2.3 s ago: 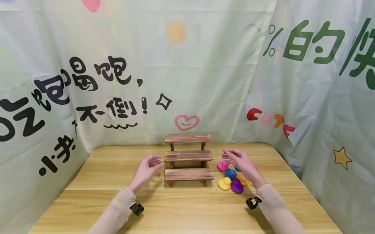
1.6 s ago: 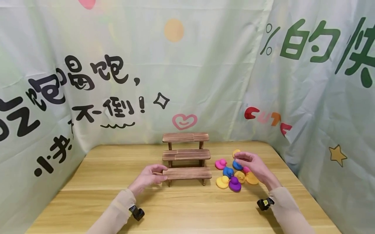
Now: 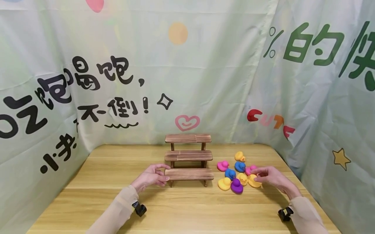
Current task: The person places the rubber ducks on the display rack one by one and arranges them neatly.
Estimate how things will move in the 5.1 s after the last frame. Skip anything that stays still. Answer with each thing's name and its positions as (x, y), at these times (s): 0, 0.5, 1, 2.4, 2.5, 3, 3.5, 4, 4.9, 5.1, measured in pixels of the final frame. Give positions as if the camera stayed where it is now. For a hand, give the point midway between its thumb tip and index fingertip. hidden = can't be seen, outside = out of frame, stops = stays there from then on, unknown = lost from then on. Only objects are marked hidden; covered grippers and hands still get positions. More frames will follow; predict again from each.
yellow rubber duck: (254, 181) (254, 182) (255, 179) (241, 165) (238, 165) (210, 157) (192, 139) (185, 135) (176, 133) (176, 135)
right hand: (256, 178) (255, 179) (257, 175) (242, 161) (238, 159) (210, 153) (193, 137) (187, 132) (179, 131) (178, 133)

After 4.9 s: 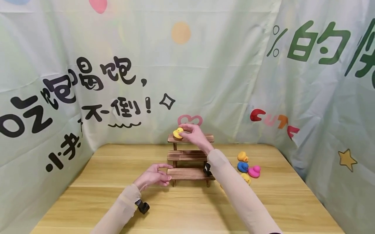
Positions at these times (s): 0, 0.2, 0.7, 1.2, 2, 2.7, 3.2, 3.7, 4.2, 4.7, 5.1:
right hand: (181, 131) (180, 132) (179, 133) (179, 134) (180, 133) (191, 131) (204, 134) (213, 140) (222, 148) (228, 156) (234, 167)

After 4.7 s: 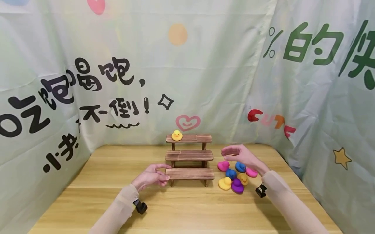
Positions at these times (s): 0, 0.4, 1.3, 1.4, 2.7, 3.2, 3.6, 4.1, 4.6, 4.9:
purple rubber duck: (237, 186) (237, 186) (237, 186) (237, 186) (237, 183) (234, 173) (232, 169) (229, 163) (224, 157) (220, 152)
right hand: (226, 155) (232, 166) (239, 181) (240, 183) (241, 181) (237, 172) (234, 168) (230, 162) (226, 154) (223, 150)

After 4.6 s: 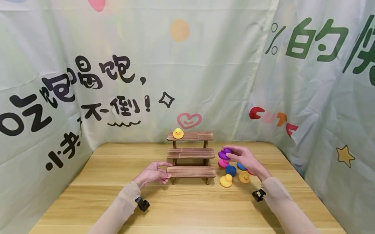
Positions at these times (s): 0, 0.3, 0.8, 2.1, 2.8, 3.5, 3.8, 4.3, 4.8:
purple rubber duck: (225, 155) (222, 150) (213, 147) (198, 138) (193, 133) stops
right hand: (227, 152) (224, 148) (216, 143) (201, 136) (194, 131) (191, 132) stops

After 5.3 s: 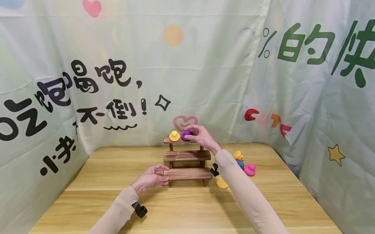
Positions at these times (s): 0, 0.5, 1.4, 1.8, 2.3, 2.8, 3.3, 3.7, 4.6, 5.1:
right hand: (187, 134) (187, 134) (191, 131) (199, 132) (208, 137) (213, 143) (217, 156) (221, 166) (229, 180) (229, 184)

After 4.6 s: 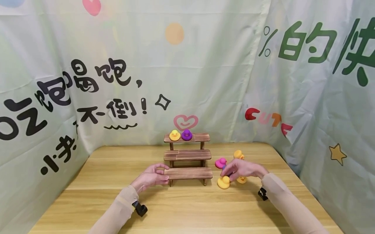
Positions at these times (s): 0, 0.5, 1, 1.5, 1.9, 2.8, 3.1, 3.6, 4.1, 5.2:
yellow rubber duck: (223, 183) (223, 185) (223, 186) (222, 181) (219, 174) (214, 165) (217, 161) (217, 156) (214, 146) (207, 137)
right hand: (229, 179) (229, 183) (229, 187) (227, 183) (224, 176) (218, 166) (219, 161) (218, 155) (218, 145) (211, 136)

